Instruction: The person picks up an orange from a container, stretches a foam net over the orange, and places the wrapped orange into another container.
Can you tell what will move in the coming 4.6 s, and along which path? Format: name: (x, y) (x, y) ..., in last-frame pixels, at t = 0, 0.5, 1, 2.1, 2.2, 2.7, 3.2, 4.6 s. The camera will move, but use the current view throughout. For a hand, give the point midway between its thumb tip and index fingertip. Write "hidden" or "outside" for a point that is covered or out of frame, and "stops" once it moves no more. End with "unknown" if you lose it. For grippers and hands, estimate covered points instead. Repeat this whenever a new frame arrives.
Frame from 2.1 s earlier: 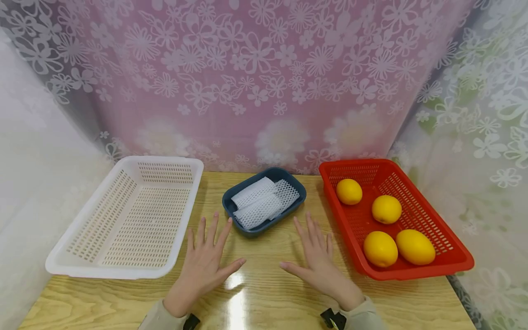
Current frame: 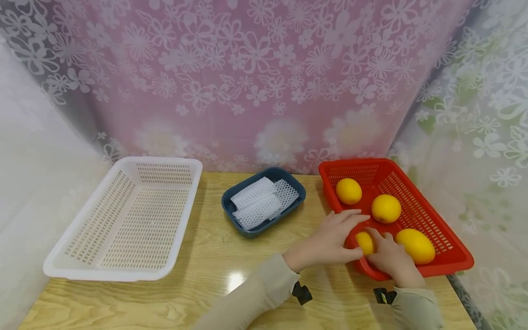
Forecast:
yellow-orange citrus fruit: (370, 245) (375, 246) (378, 243) (359, 214) (351, 215) (311, 221) (282, 239) (271, 258)
left hand: (371, 233) (386, 246) (391, 242) (360, 215) (352, 214) (316, 220) (288, 235) (281, 258)

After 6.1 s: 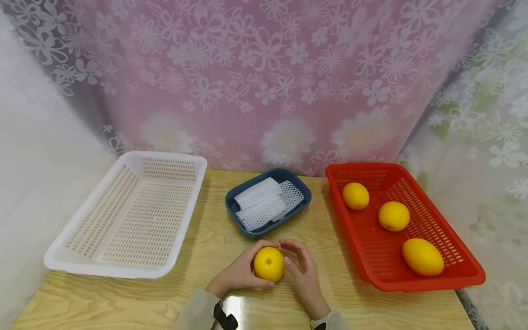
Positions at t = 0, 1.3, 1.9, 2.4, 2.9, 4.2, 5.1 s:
white foam net sleeve: (257, 192) (257, 192) (256, 198) (257, 190) (271, 188) (271, 253) (277, 277)
left hand: (282, 263) (282, 262) (283, 262) (283, 262) (282, 262) (274, 248) (277, 260)
right hand: (290, 247) (265, 208) (269, 202) (274, 189) (286, 195) (292, 256) (284, 259)

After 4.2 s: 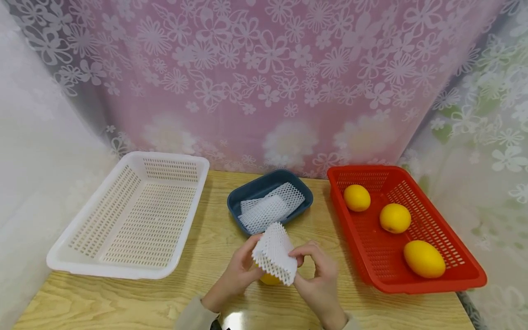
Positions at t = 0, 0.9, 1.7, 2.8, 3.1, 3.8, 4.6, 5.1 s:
white foam net sleeve: (275, 254) (280, 278) (265, 274) (287, 278) (282, 289) (274, 284) (274, 271) (274, 272)
left hand: (276, 249) (279, 261) (265, 251) (274, 259) (284, 268) (272, 255) (267, 249) (268, 254)
right hand: (294, 257) (287, 260) (286, 259) (318, 249) (301, 252) (300, 265) (299, 250) (291, 252)

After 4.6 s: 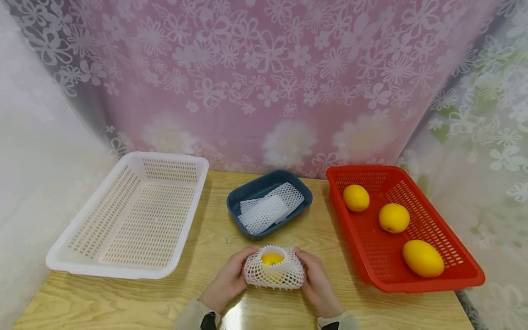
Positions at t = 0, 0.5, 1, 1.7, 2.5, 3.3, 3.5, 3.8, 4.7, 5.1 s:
yellow-orange citrus fruit: (272, 266) (273, 266) (273, 268) (272, 267) (271, 267) (271, 269) (269, 269) (264, 265) (256, 259) (261, 264)
white foam net sleeve: (274, 270) (273, 272) (273, 274) (273, 271) (272, 271) (272, 271) (270, 270) (265, 266) (259, 263) (263, 267)
left hand: (266, 248) (268, 254) (263, 257) (259, 254) (272, 258) (281, 270) (279, 268) (274, 264) (262, 245) (269, 254)
right hand: (299, 250) (291, 252) (290, 253) (290, 254) (288, 255) (288, 254) (285, 254) (278, 252) (279, 259) (278, 257)

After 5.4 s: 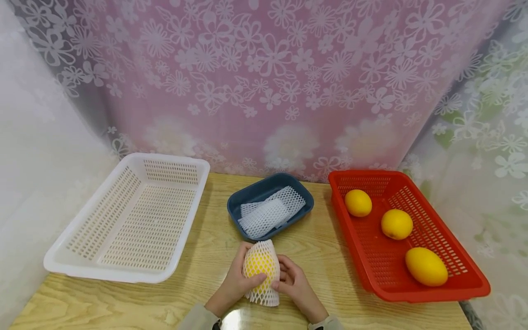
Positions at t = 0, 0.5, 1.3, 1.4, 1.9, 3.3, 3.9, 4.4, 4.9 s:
left hand: (269, 261) (271, 258) (269, 260) (268, 259) (263, 249) (266, 252) (269, 261) (271, 260) (267, 263)

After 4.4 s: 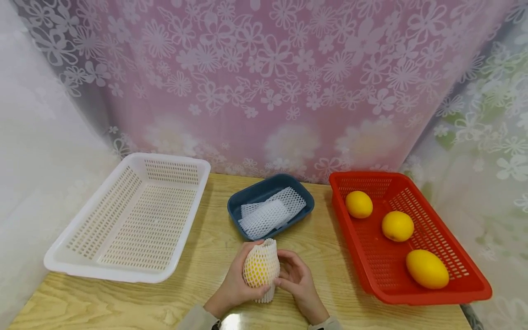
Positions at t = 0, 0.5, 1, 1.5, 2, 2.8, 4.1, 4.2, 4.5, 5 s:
yellow-orange citrus fruit: (260, 268) (258, 270) (261, 268) (248, 271) (213, 261) (155, 220) (172, 193) stops
white foam net sleeve: (262, 270) (260, 272) (263, 270) (253, 272) (219, 262) (160, 218) (177, 194) stops
left hand: (271, 261) (267, 264) (267, 254) (263, 267) (231, 260) (174, 219) (184, 196) stops
right hand: (280, 263) (281, 265) (282, 260) (279, 267) (273, 268) (232, 237) (199, 231) stops

